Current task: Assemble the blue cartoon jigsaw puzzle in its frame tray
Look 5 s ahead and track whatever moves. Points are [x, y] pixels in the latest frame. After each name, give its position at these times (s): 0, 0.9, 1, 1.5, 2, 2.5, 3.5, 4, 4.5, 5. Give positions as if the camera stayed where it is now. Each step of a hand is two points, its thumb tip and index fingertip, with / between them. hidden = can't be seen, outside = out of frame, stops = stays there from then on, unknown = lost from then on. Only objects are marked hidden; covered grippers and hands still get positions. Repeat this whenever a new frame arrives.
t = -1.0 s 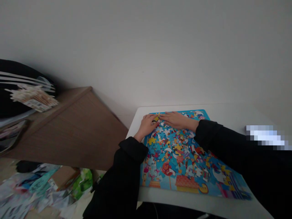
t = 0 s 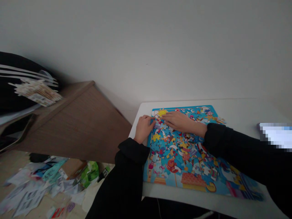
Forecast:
right hand: [164, 123]/[160, 120] [157, 123]/[158, 121] [157, 123]/[157, 120] [157, 121]/[158, 121] [161, 129]/[162, 126] [166, 133]/[167, 129] [159, 116]/[158, 116] [161, 111]/[160, 111] [163, 113]/[163, 111] [163, 113]/[163, 111]

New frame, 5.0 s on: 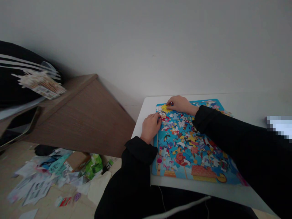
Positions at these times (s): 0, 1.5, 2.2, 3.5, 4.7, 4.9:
orange puzzle piece: hidden hidden hidden [204, 117] [213, 108] [213, 106]
left hand: [160, 119]/[160, 116] [159, 118]/[160, 116] [171, 126]/[169, 122] [170, 153]/[173, 147] [208, 111]/[207, 109] [208, 111]/[207, 108]
right hand: [167, 107]/[167, 105] [195, 142]/[194, 138] [194, 148]/[189, 139] [201, 119]/[197, 115] [219, 110]/[211, 106] [216, 105]/[210, 102]

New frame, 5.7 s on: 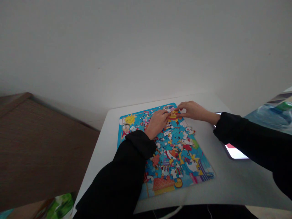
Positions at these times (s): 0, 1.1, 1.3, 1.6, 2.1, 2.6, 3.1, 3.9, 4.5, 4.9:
left hand: [169, 117]/[170, 115] [169, 119]/[170, 119] [169, 119]/[170, 119] [170, 119]/[170, 119] [172, 119]/[171, 118] [172, 118]/[172, 117] [174, 125]/[172, 127] [171, 131]/[172, 130] [159, 160]/[163, 146] [146, 180]/[149, 164]
right hand: [176, 115]/[175, 111] [176, 121]/[176, 118] [176, 121]/[176, 117] [177, 117]/[176, 114] [176, 115]/[178, 117] [177, 118]/[178, 117] [178, 119]/[179, 118] [180, 119]/[182, 118] [187, 130]/[185, 125] [182, 135]/[181, 130]

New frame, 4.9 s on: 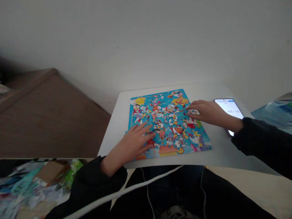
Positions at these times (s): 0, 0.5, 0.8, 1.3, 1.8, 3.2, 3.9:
left hand: [153, 146]/[156, 136] [167, 158]/[168, 142] [164, 156]/[165, 140] [143, 148]/[142, 136] [152, 144]/[149, 129] [146, 143]/[151, 139] [151, 144]/[153, 138]
right hand: [187, 115]/[186, 112] [181, 133]/[181, 128] [184, 128]/[179, 122] [189, 120]/[182, 117] [178, 122]/[171, 119] [159, 131]/[156, 128] [163, 117]/[162, 114]

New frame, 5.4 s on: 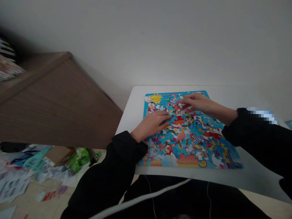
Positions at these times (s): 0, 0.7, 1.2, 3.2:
cartoon face puzzle piece: [180, 102] [158, 101] [153, 104] [154, 106]
left hand: [170, 124]/[172, 120] [156, 109]/[157, 106] [152, 109]/[152, 110] [152, 110]/[153, 108]
right hand: [178, 101]/[179, 105] [160, 100]/[160, 102] [157, 103]/[156, 102] unknown

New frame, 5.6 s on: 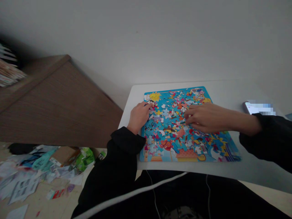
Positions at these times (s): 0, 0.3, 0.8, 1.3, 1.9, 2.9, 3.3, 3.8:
white and yellow puzzle piece: hidden hidden [171, 127] [169, 107] [148, 97] [148, 98] [151, 95] [152, 96]

